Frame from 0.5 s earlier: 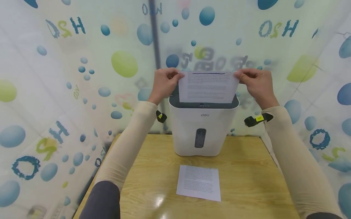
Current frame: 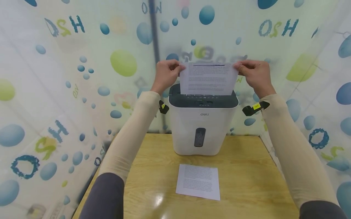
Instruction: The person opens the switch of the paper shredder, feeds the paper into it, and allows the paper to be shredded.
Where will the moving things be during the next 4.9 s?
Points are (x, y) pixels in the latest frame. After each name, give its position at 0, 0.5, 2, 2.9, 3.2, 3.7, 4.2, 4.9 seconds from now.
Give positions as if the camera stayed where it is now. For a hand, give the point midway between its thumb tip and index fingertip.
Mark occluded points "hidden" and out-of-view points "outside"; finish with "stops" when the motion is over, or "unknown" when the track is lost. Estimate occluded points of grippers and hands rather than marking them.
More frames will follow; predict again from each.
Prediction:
printed paper sheet: (208, 79) (205, 75) (203, 80) (203, 85) (204, 86) (203, 88) (203, 90) hidden
left hand: (181, 67) (180, 63) (181, 68) (182, 76) (182, 77) (181, 80) (184, 79) (180, 70)
right hand: (231, 64) (226, 61) (222, 67) (222, 75) (222, 77) (222, 80) (220, 80) (227, 74)

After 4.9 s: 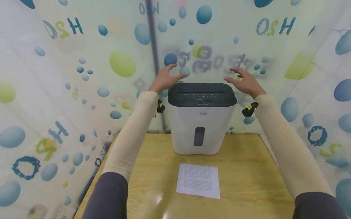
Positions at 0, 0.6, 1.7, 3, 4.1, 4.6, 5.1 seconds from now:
left hand: (178, 69) (165, 82) (162, 125) (179, 167) (186, 181) stops
right hand: (225, 73) (233, 89) unknown

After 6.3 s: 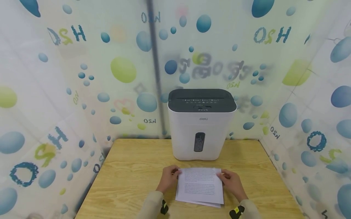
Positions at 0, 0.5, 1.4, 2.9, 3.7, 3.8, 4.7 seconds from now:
printed paper sheet: (201, 184) (201, 180) (200, 163) (200, 138) (199, 122) (199, 120) (203, 104)
left hand: (178, 171) (178, 167) (177, 152) (174, 127) (173, 111) (173, 109) (175, 91)
right hand: (215, 174) (216, 168) (218, 153) (219, 129) (221, 113) (221, 111) (226, 93)

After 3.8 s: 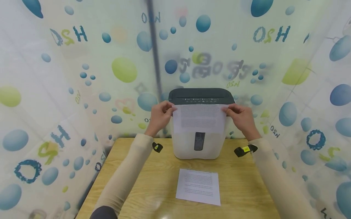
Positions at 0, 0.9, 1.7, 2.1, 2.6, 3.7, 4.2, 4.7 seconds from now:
printed paper sheet: (199, 119) (202, 103) (204, 86) (203, 82) (202, 82) stops
left hand: (173, 108) (175, 90) (174, 75) (176, 71) (177, 72) stops
right hand: (220, 109) (225, 92) (226, 75) (224, 71) (222, 73) (222, 77) stops

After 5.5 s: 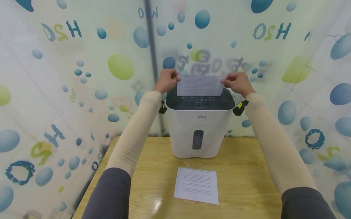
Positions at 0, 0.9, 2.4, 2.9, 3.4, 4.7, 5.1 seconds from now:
left hand: (176, 79) (177, 87) (162, 91) (159, 114) (162, 132) (181, 172) (187, 181)
right hand: (220, 82) (218, 88) (226, 95) (229, 116) (226, 134) (204, 174) (202, 179)

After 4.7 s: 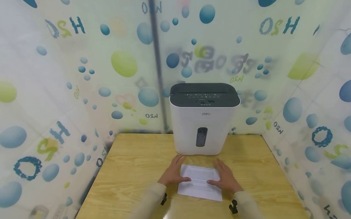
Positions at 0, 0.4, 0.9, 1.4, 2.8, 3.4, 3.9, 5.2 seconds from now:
printed paper sheet: (200, 182) (200, 182) (200, 182) (200, 182) (202, 182) (202, 179) (202, 179) (202, 158)
left hand: (185, 169) (190, 177) (190, 179) (190, 179) (188, 173) (181, 166) (180, 166) (179, 146)
right hand: (208, 171) (205, 176) (206, 177) (206, 178) (214, 170) (217, 169) (217, 168) (219, 147)

